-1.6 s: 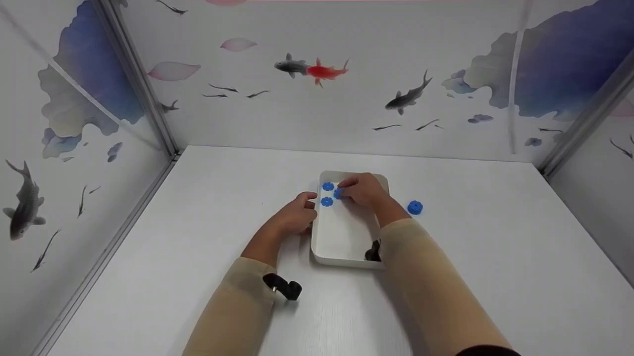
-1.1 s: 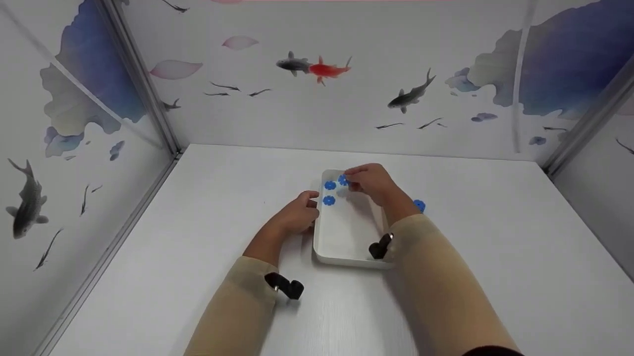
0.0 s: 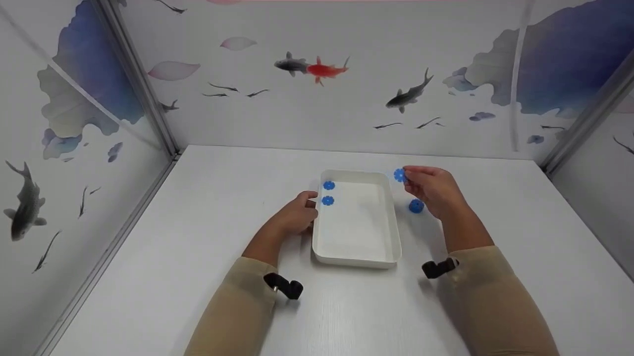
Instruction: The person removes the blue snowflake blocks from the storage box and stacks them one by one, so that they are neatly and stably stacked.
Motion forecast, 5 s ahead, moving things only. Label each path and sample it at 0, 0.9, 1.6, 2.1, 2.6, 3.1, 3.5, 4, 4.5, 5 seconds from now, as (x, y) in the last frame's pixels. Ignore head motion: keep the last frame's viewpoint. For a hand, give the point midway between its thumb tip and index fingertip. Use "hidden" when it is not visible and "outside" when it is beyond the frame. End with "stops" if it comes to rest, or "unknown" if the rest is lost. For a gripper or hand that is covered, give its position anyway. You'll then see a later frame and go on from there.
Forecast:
blue snowflake block: (400, 175) (420, 195) (418, 202) stops
right hand: (407, 170) (428, 191) (426, 200) (426, 201) (427, 201) (427, 199) (410, 194) (388, 191) (358, 178) (341, 173)

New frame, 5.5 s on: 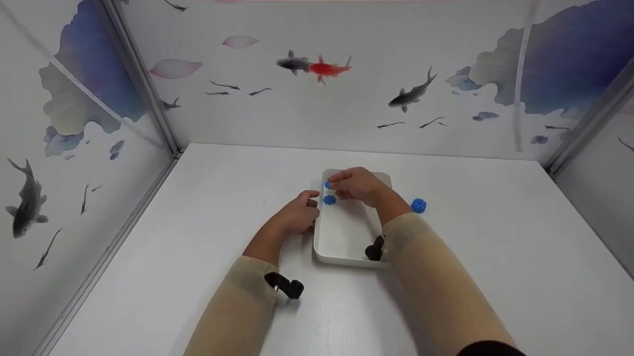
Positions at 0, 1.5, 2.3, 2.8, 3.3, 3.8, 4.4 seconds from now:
blue snowflake block: (330, 200) (328, 198) (333, 178) (373, 171) (400, 180) (420, 192) (421, 201)
right hand: (334, 185) (335, 198) (342, 176) (379, 168) (406, 176) (426, 189) (427, 198)

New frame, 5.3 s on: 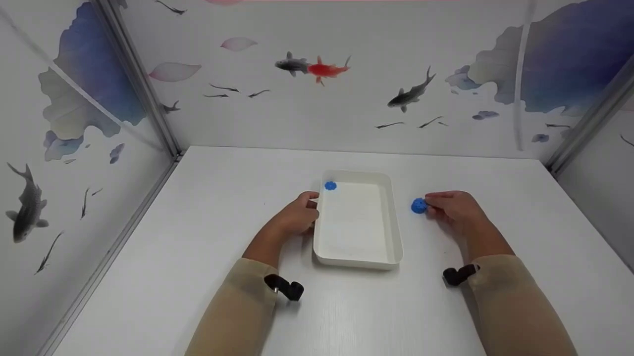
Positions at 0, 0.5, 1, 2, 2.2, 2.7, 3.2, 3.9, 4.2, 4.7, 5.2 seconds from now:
blue snowflake block: (331, 186) (331, 186) (331, 186) (331, 186) (331, 186) (331, 186) (329, 193) (330, 193) (330, 191) (337, 176) (373, 172)
right hand: (429, 199) (427, 192) (395, 180) (346, 166) (344, 166) (340, 182) (336, 190) (337, 194) (337, 189) (345, 174) (380, 170)

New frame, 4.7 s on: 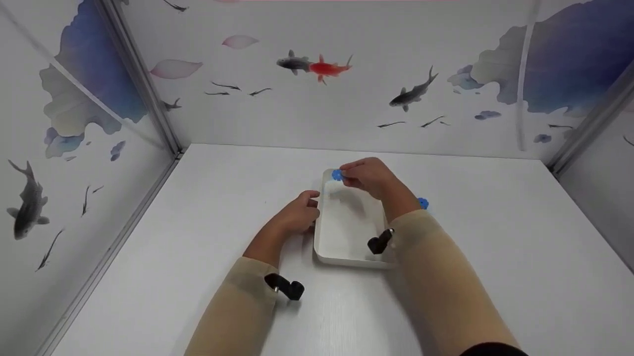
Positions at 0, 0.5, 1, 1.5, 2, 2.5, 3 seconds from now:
blue snowflake block: (338, 175) (374, 172) (403, 180) (421, 191) (424, 200) stops
right hand: (346, 173) (381, 169) (412, 178) (429, 189) (432, 198) stops

